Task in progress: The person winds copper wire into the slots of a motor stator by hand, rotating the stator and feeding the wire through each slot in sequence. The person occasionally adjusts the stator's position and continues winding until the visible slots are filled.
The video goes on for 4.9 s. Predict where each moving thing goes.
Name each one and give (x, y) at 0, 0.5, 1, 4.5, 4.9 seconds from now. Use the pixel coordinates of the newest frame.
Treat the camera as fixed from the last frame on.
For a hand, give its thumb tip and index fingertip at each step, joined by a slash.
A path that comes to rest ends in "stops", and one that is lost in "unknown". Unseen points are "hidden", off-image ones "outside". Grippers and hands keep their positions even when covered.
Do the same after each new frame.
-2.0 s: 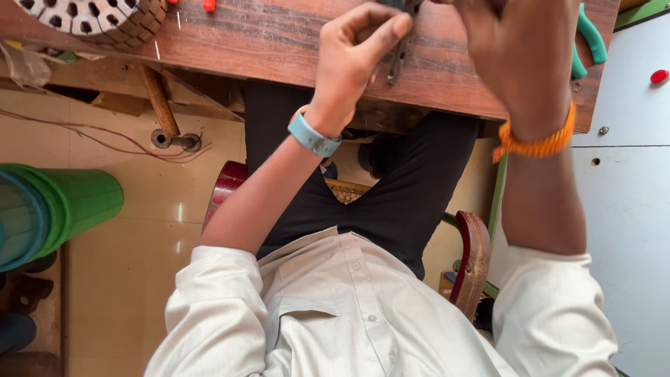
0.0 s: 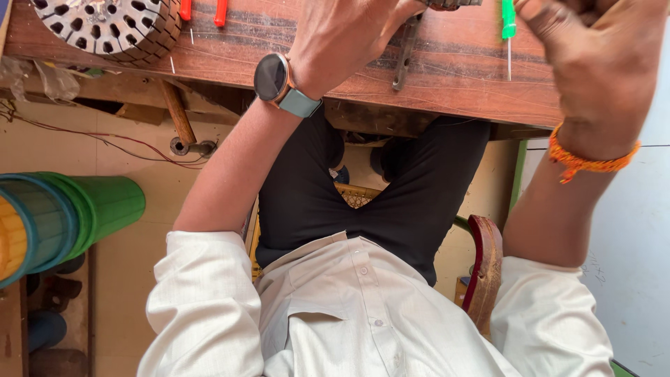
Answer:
right hand: (529, 10)/(547, 25) (480, 33)/(485, 38) (422, 65)/(417, 64) (532, 14)/(537, 16) (491, 31)/(495, 30)

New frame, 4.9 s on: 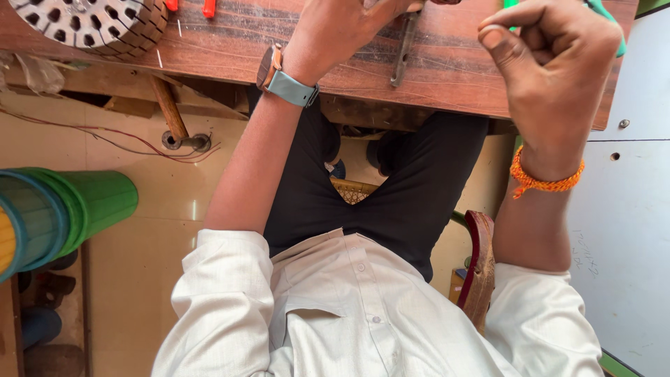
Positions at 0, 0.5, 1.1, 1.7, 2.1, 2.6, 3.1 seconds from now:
motor stator with copper coils on a shaft: (424, 2) outside outside outside outside outside outside
thin copper winding wire: (471, 27) (501, 36) hidden hidden hidden hidden hidden
left hand: (403, 5)/outside (443, 4)/outside outside outside outside outside outside
right hand: (484, 28)/(488, 27) (507, 51)/(510, 56) (485, 59)/(482, 46) (473, 31)/(479, 20) (450, 43)/(452, 31) (451, 44)/(450, 34) (478, 54)/(480, 49)

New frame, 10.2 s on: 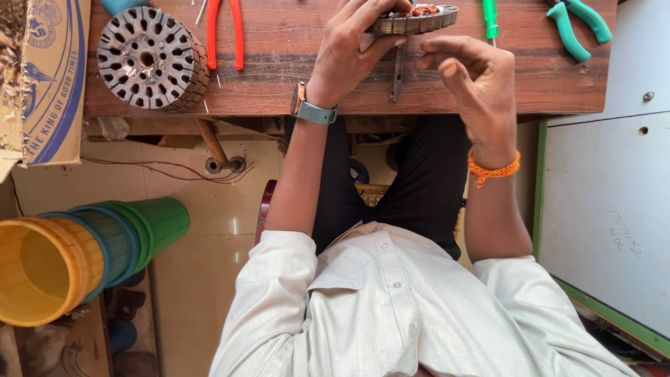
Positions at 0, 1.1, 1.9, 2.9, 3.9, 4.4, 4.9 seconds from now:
thin copper winding wire: (424, 31) (420, 40) (415, 29) (410, 50) hidden hidden (443, 29)
left hand: (404, 36)/outside (402, 34)/outside (401, 37)/(400, 0) (399, 32)/(404, 3) (407, 51)/(405, 45) (420, 44)/(411, 27) (412, 35)/outside
right hand: (441, 69)/(428, 45) (432, 46)/(423, 59) (427, 47)/(419, 52) (413, 79)/(406, 65) unknown

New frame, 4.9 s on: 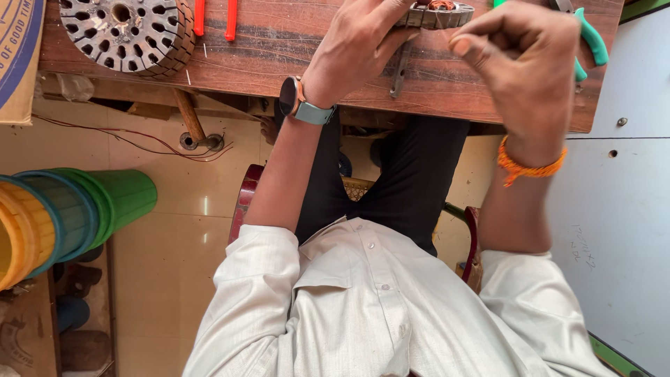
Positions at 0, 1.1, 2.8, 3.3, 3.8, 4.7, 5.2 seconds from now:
motor stator with copper coils on a shaft: (423, 15) (421, 12) (419, 11) (422, 16) (419, 15) (408, 14) (420, 9)
thin copper winding wire: (444, 29) (449, 24) hidden (457, 22) (415, 52) hidden hidden
left hand: (410, 31)/outside (412, 30)/outside (406, 39)/(403, 31) (412, 35)/outside (411, 33)/(403, 7) (394, 51)/(389, 53) (410, 31)/(410, 30)
right hand: (456, 39)/(465, 39) (470, 36)/(467, 39) unknown

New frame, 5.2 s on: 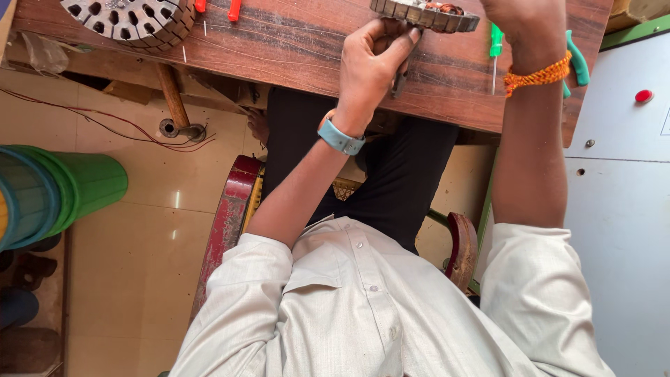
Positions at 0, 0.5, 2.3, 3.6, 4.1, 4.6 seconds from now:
left hand: (412, 34)/(412, 33) (422, 36)/outside (411, 51)/(428, 40) (418, 45)/(426, 18) unknown

